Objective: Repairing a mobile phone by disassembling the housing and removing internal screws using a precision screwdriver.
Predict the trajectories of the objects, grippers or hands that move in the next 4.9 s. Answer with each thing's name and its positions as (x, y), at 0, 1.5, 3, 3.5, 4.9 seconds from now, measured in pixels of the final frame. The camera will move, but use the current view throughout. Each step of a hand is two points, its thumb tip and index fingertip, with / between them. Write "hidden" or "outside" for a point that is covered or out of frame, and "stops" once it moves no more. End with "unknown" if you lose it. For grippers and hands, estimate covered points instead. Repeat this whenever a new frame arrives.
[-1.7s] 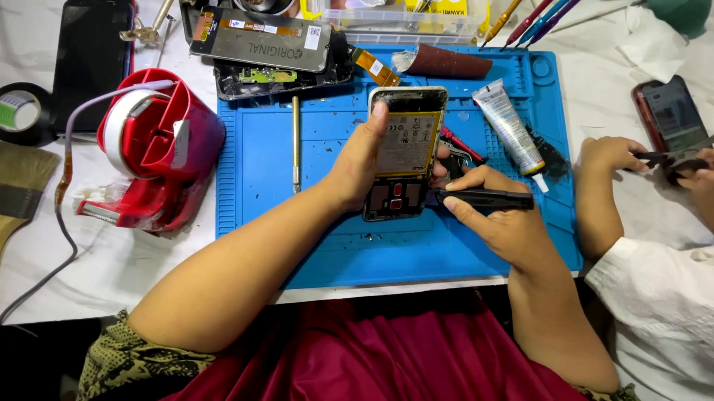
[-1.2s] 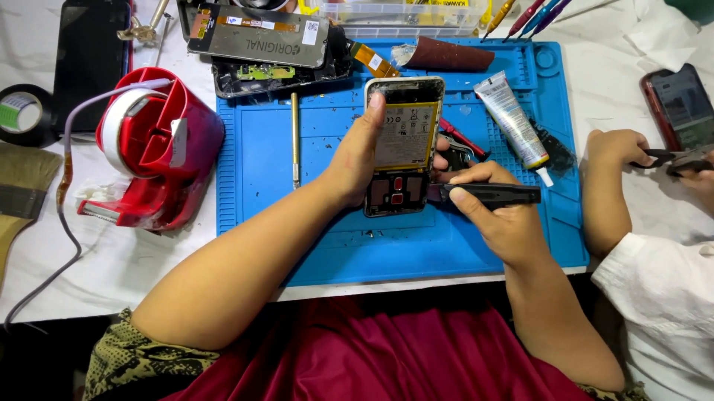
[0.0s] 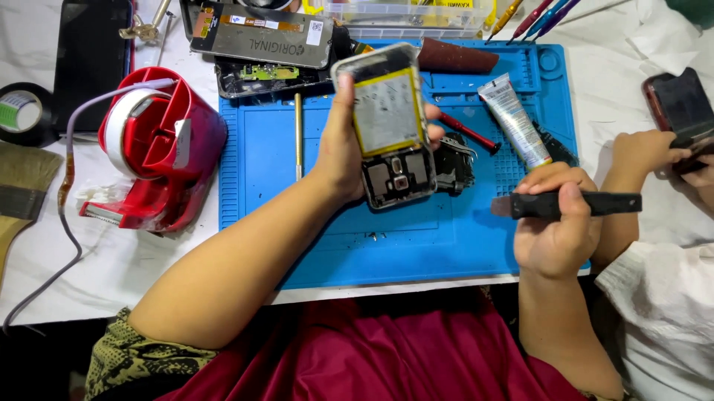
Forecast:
opened phone with exposed battery: (386, 126) (360, 103) (365, 109) (368, 114) (411, 136)
black pry tool with metal blade: (567, 205) (519, 202) stops
left hand: (353, 79)/(427, 89) (320, 86)/(385, 58) (332, 93)/(395, 71) (324, 97)/(397, 64) (377, 179)/(428, 88)
right hand: (565, 188)/(534, 195) (419, 210)/(422, 189) (426, 206)/(424, 184) (420, 202)/(416, 188) (421, 205)/(429, 199)

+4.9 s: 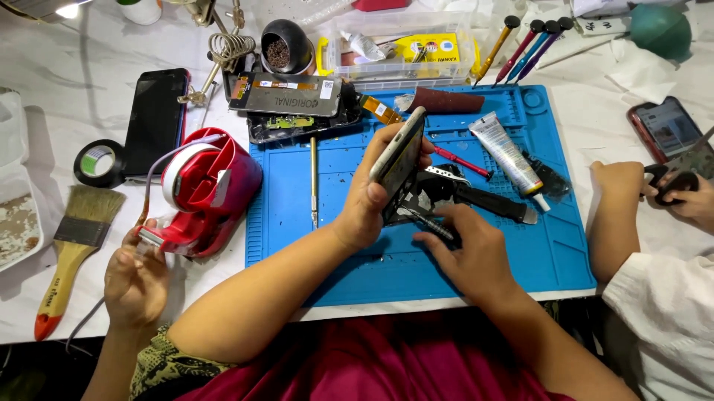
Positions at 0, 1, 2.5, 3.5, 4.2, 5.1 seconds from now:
opened phone with exposed battery: (402, 163) (392, 161) (365, 148) (355, 137) (370, 146) (391, 157)
gray metal precision screwdriver: (430, 224) (436, 224) (441, 204) (431, 221) (429, 223) (414, 267)
left hand: (373, 196)/(416, 125) (356, 187)/(408, 121) (332, 152)/(382, 102) (298, 117)/(378, 95) (317, 139)/(388, 99) (363, 197)/(401, 120)
right hand: (424, 227)/(430, 222) (427, 231)/(454, 191) (433, 200)/(439, 203) (432, 228)/(420, 208) (427, 226)/(419, 210) (448, 213)/(450, 191)

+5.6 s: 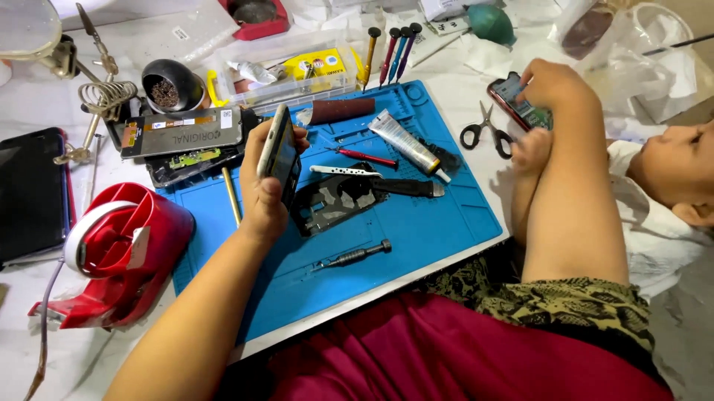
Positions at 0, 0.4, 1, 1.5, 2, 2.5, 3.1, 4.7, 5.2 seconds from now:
opened phone with exposed battery: (281, 158) (289, 156) (295, 158) (299, 159) (297, 155) (289, 152) (285, 161) (283, 152) (283, 153)
smartphone in red case: (519, 102) (528, 107) (519, 127) (527, 133) (513, 116) (522, 150) (523, 165) stops
black-handled scissors: (486, 127) (486, 127) (486, 127) (468, 124) (435, 81) stops
plastic drink cup with straw in clear bag: (647, 58) (647, 58) (647, 58) (647, 58) (647, 58) (647, 58) (630, 51) hidden hidden
left hand: (268, 183)/(287, 124) (278, 180)/(297, 128) (281, 183)/(303, 130) (289, 188)/(308, 130) (281, 177)/(305, 125) (270, 170)/(292, 122) (260, 179)/(286, 131) (252, 174)/(280, 118) (255, 173)/(284, 121)
right hand: (523, 97)/(524, 82) (531, 135)/(542, 78) (512, 170)/(527, 112) (457, 144)/(460, 142) (489, 111)/(525, 59) (512, 168)/(546, 123) (621, 48)/(671, 53) unknown

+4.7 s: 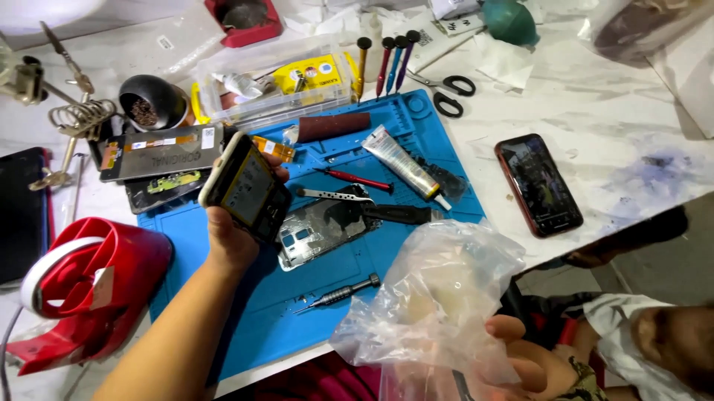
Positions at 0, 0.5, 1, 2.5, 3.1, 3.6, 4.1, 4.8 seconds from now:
opened phone with exposed battery: (248, 187) (245, 191) (234, 189) (152, 196) (215, 274) (252, 284) (249, 280) (265, 279)
black pry tool with metal blade: (402, 214) (402, 214) (402, 214) (402, 214) (388, 223) (398, 271) (391, 270) (388, 258)
left hand: (206, 217)/(249, 146) (205, 220)/(252, 151) (195, 215)/(240, 152) (71, 221)/(159, 142) (184, 272)/(204, 226) (237, 276)/(248, 253) (234, 271)/(250, 249) (255, 264)/(278, 246)

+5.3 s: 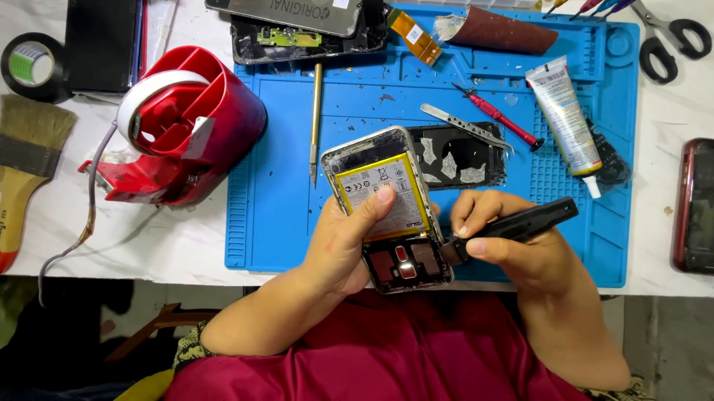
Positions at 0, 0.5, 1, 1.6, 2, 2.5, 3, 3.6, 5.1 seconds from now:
opened phone with exposed battery: (387, 209) (383, 201) (362, 192) (352, 189) (351, 188) (349, 190) (359, 192) stops
black pry tool with metal blade: (511, 227) (522, 224) (535, 246) (499, 269) (503, 270) (520, 240) (530, 235) (512, 266) (524, 265)
left hand: (390, 193)/(413, 181) (383, 185)/(406, 171) (351, 176)/(363, 150) (343, 181)/(342, 147) (346, 177)/(348, 153) (347, 181)/(356, 155) (347, 182)/(357, 145) (346, 181)/(377, 152) (328, 200)/(382, 138)
right hand: (470, 248)/(467, 240) (475, 236)/(476, 227) (492, 229)/(499, 221) (456, 238)/(461, 236) (453, 238)/(456, 235) (474, 227)/(479, 222) (486, 227)/(490, 221) (461, 241)/(472, 234) (495, 241)/(506, 230)

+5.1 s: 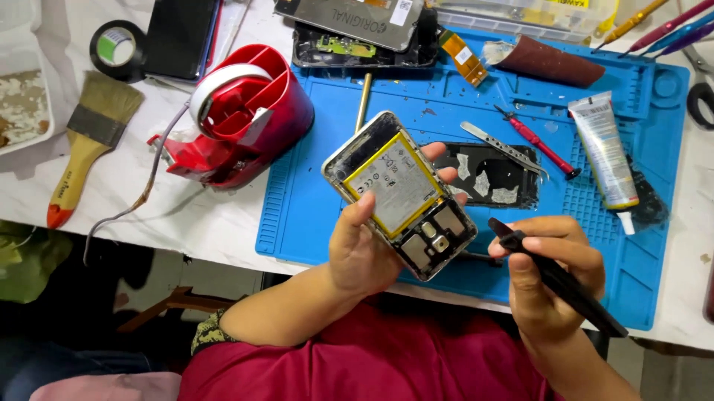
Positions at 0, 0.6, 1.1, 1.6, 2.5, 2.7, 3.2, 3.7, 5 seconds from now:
opened phone with exposed battery: (399, 196) (393, 193) (385, 190) (389, 193) (379, 197) (382, 209) (379, 214) (340, 222) (362, 251)
black pry tool with metal blade: (556, 277) (469, 304) (448, 314) (449, 308) (467, 307) (465, 311) (502, 312) (492, 261) (557, 249)
left hand: (370, 195)/(425, 145) (351, 195)/(417, 148) (350, 197)/(404, 147) (352, 196)/(410, 154) (347, 191)/(393, 153) (357, 197)/(397, 161) (335, 197)/(391, 154) (296, 199)/(342, 156) (352, 254)/(402, 177)
right hand: (524, 255)/(537, 246) (437, 292)/(439, 279) (420, 286)/(419, 280) (424, 285)/(422, 281) (444, 298)/(445, 285) (440, 302)/(436, 290) (475, 314)/(467, 301) (458, 263)/(467, 245) (530, 289)/(529, 243)

